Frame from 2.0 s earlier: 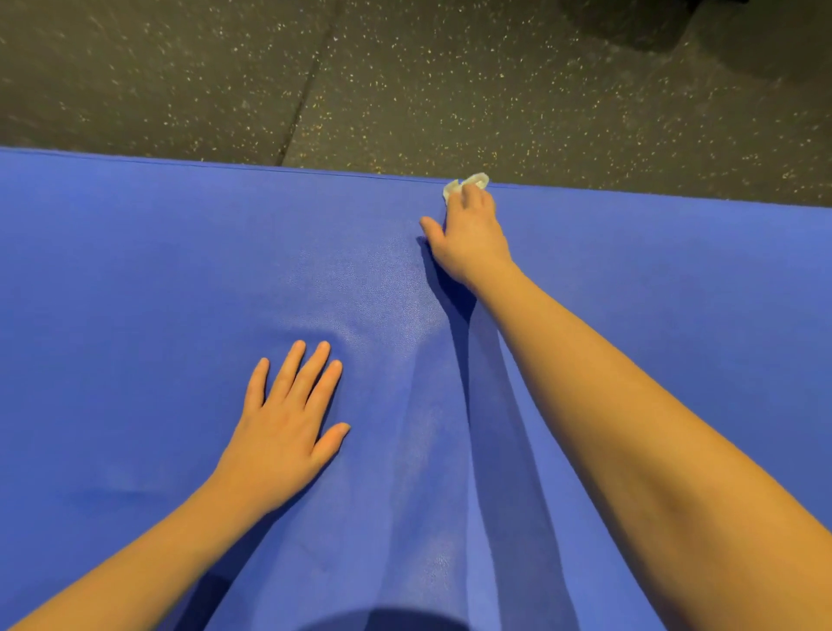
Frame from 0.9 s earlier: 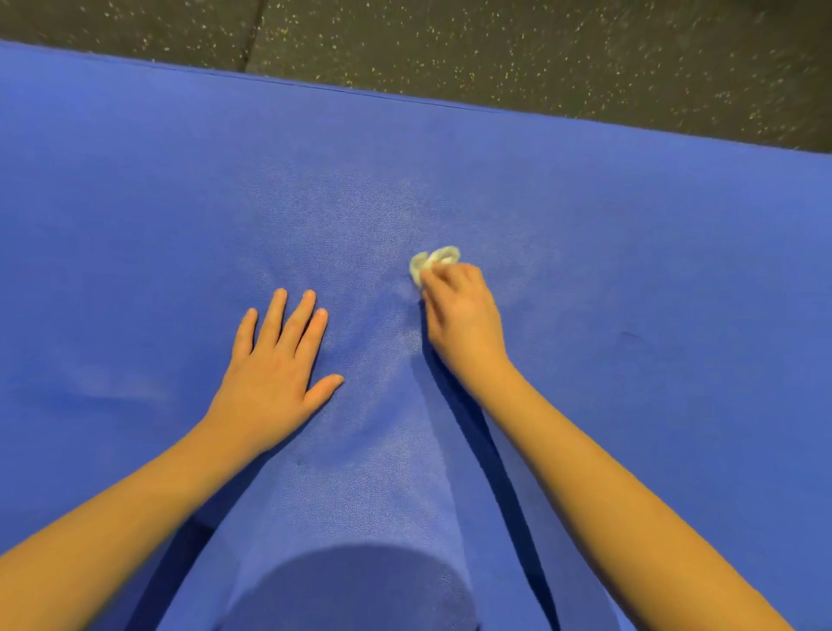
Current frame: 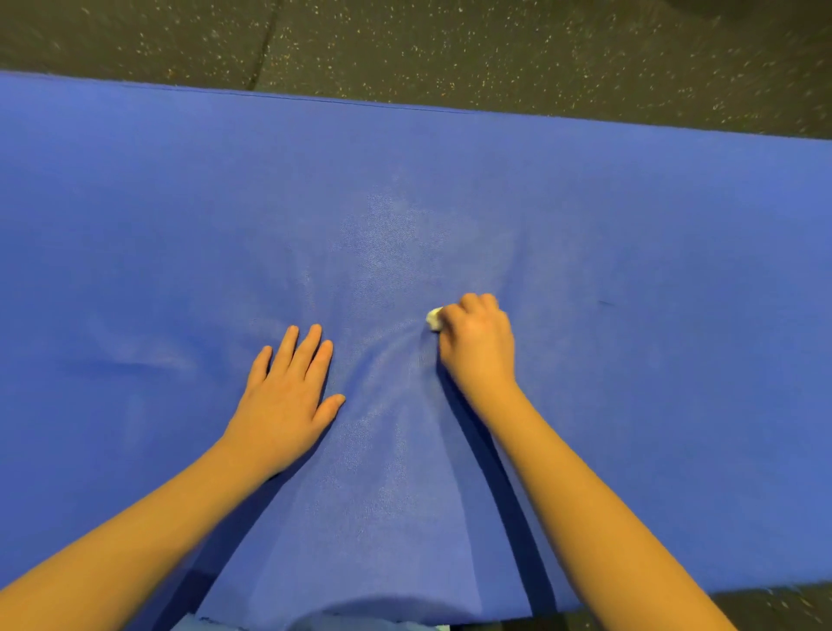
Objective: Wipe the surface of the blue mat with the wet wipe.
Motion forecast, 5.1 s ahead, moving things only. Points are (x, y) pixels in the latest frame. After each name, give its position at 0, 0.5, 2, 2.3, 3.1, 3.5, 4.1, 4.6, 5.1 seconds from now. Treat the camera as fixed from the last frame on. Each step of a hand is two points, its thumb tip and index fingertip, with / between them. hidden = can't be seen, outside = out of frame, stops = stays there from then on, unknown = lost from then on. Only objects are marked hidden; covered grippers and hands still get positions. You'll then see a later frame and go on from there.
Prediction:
crumpled white wet wipe: (437, 319) (447, 380) (524, 474) (513, 443) (494, 358) (491, 314) (475, 231) (476, 166) (515, 129)
left hand: (339, 396)/(317, 358) (351, 434)/(332, 371) (346, 438)/(329, 386) (345, 449)/(329, 387) (346, 451)/(330, 391) (357, 420)/(337, 376) (353, 348)/(342, 307) (361, 335)/(354, 290) (360, 329)/(361, 307)
right hand: (452, 331)/(443, 332) (456, 382)/(449, 389) (523, 473)/(532, 491) (518, 443)/(526, 459) (507, 366)/(513, 381) (494, 315)/(501, 329) (476, 237)/(482, 252) (491, 171)/(495, 182) (520, 152)/(518, 148)

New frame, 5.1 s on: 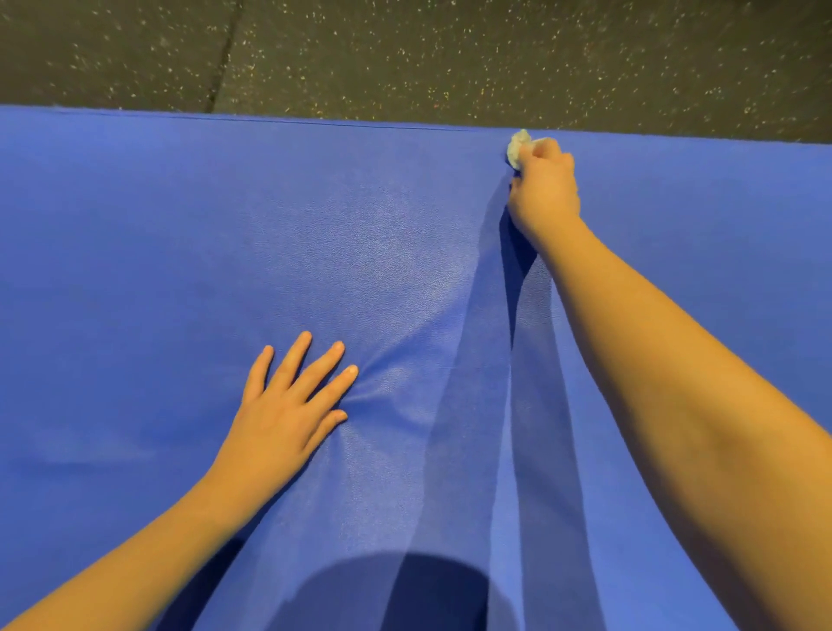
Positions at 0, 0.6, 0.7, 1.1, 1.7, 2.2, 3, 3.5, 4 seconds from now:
crumpled white wet wipe: (520, 148) (531, 221) (545, 234) (532, 318) (398, 354) (301, 418) (357, 486) (348, 619) (410, 618)
blue padded gym mat: (390, 377) (390, 377) (390, 377) (402, 381) (332, 400) (314, 408) (321, 389) stops
left hand: (344, 403)/(346, 367) (352, 396)/(345, 390) (352, 395)/(346, 388) (343, 393)/(330, 397) (159, 390)/(157, 394) (66, 404)/(69, 403) (258, 523)/(229, 455) (271, 540)/(248, 470) (273, 553)/(248, 481)
right hand: (526, 176)/(524, 169) (524, 244)/(527, 234) (533, 260)/(533, 249) (521, 350)/(518, 332) (400, 388)/(389, 370) (306, 450)/(306, 429) (372, 519)/(373, 528) (362, 625)/(357, 608) (424, 623)/(431, 629)

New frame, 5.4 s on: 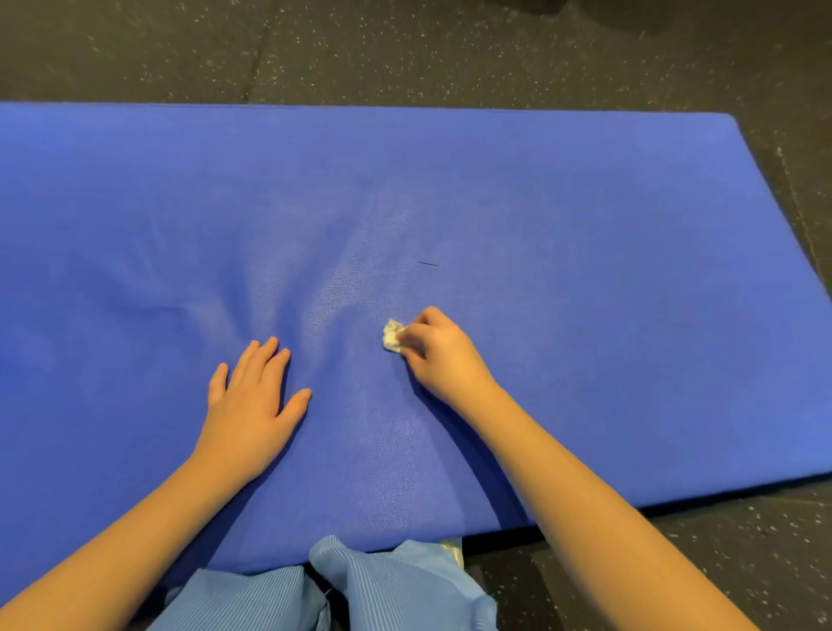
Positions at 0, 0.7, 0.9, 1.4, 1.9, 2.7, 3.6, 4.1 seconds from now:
crumpled white wet wipe: (394, 336) (387, 273) (411, 232) (404, 181) (378, 138) (430, 141) (425, 221) (420, 257)
left hand: (306, 388)/(284, 348) (306, 342)/(291, 310) (307, 343)/(291, 314) (306, 283)/(292, 254) (306, 285)/(289, 257) (322, 301)/(300, 282) (330, 323)/(311, 313) (335, 349)/(315, 318)
right hand: (400, 341)/(403, 341) (399, 290)/(395, 288) (424, 250)/(416, 235) (372, 223)/(392, 182) (365, 181)/(374, 145) (410, 172)/(422, 142) (398, 264)/(412, 224) (405, 300)/(407, 259)

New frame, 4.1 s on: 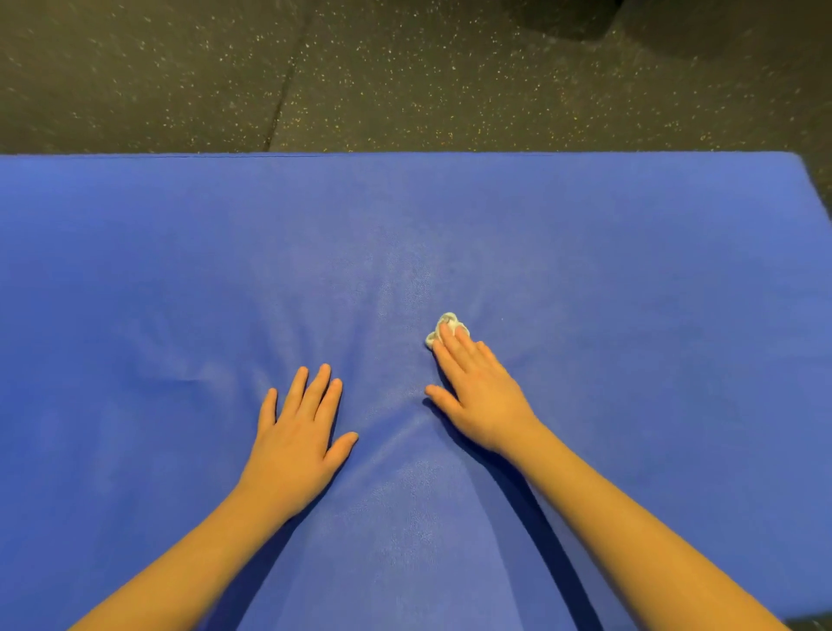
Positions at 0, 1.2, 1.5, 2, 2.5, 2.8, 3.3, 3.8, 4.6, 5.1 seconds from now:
crumpled white wet wipe: (447, 330) (506, 459) (499, 504) (570, 545) (576, 579) (535, 553) (414, 511) (457, 484) (494, 469) (477, 426)
blue padded gym mat: (364, 377) (364, 377) (364, 377) (364, 377) (394, 368) (385, 369) (326, 358) (358, 366) stops
left hand: (354, 432)/(334, 386) (370, 503)/(366, 440) (385, 511)/(385, 453) (395, 509)/(382, 472) (392, 489)/(378, 489) (380, 483)/(364, 485) (205, 460)/(204, 470) (314, 511)/(313, 441) (332, 497)/(317, 427) (341, 475)/(324, 412)
right hand: (430, 383)/(433, 328) (499, 515)/(487, 447) (493, 568)/(480, 490) (560, 595)/(542, 531) outside/(552, 570) (522, 608)/(513, 546) (410, 564)/(397, 502) (442, 541)/(437, 474) (468, 512)/(474, 453) (438, 483)/(458, 417)

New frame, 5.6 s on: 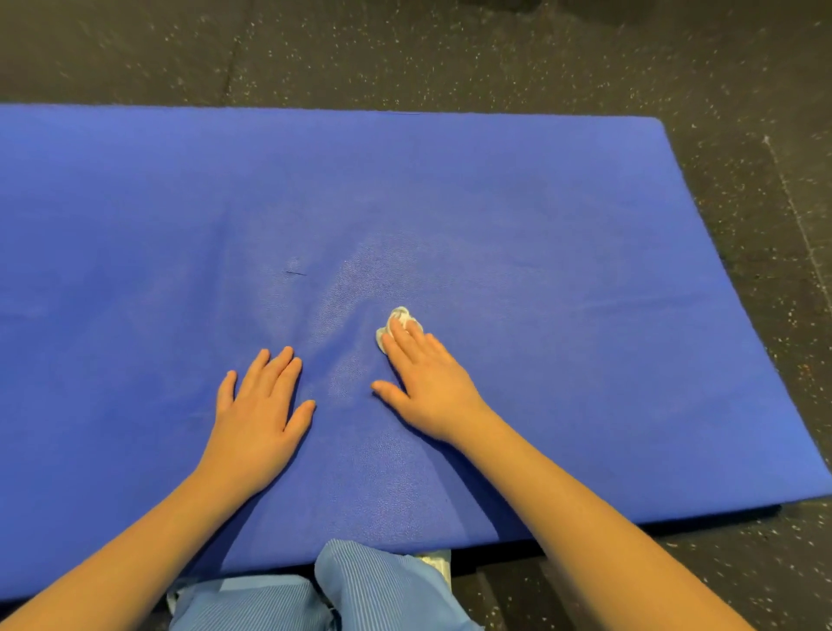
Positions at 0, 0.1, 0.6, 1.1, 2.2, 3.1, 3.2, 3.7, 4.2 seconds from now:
crumpled white wet wipe: (398, 327) (410, 305) (418, 236) (399, 186) (447, 127) (429, 243) (427, 263) (470, 302) (477, 356)
left hand: (310, 402)/(295, 358) (311, 395)/(297, 354) (316, 362)/(305, 332) (308, 313)/(299, 286) (311, 304)/(298, 285) (331, 358)/(310, 341) (341, 363)/(315, 356) (349, 403)/(332, 353) (341, 405)/(329, 356)
right hand: (374, 379)/(382, 326) (395, 346)/(398, 300) (396, 276)/(409, 237) (371, 221)/(387, 189) (413, 151)/(439, 134) (408, 285)/(416, 246) (417, 302)/(413, 267) (448, 339)/(458, 300) (446, 398)/(457, 354)

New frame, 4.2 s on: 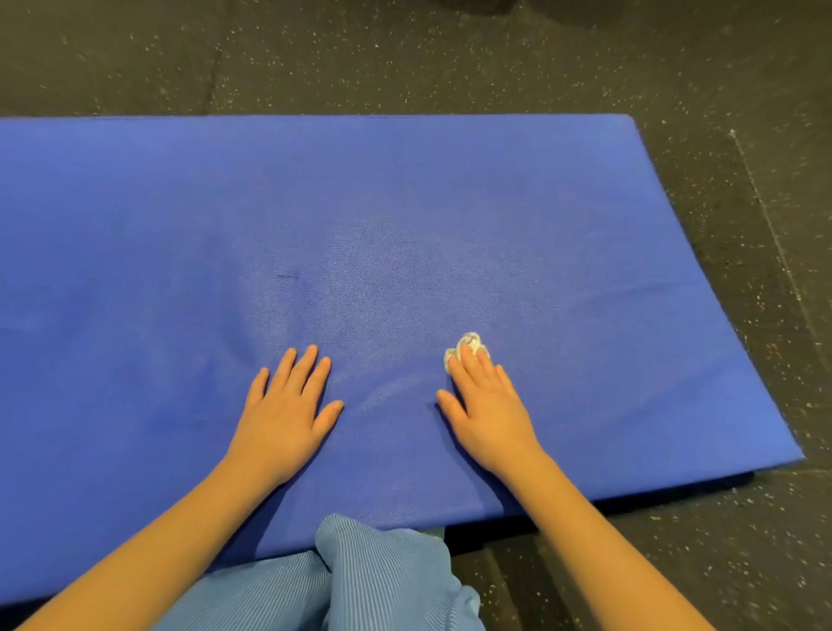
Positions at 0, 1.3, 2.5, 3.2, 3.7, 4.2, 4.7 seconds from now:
crumpled white wet wipe: (465, 350) (564, 433) (496, 305) (486, 265) (485, 239) (457, 202) (424, 153)
left hand: (337, 402)/(323, 356) (372, 407)/(357, 353) (372, 402)/(359, 357) (371, 376)/(357, 339) (370, 342)/(353, 312) (376, 302)/(355, 283) (373, 292)/(356, 268)
right hand: (437, 390)/(447, 348) (550, 472)/(538, 428) (461, 333)/(479, 300) (464, 299)/(473, 263) (452, 271)/(471, 237) (434, 240)/(448, 201) (411, 192)/(414, 160)

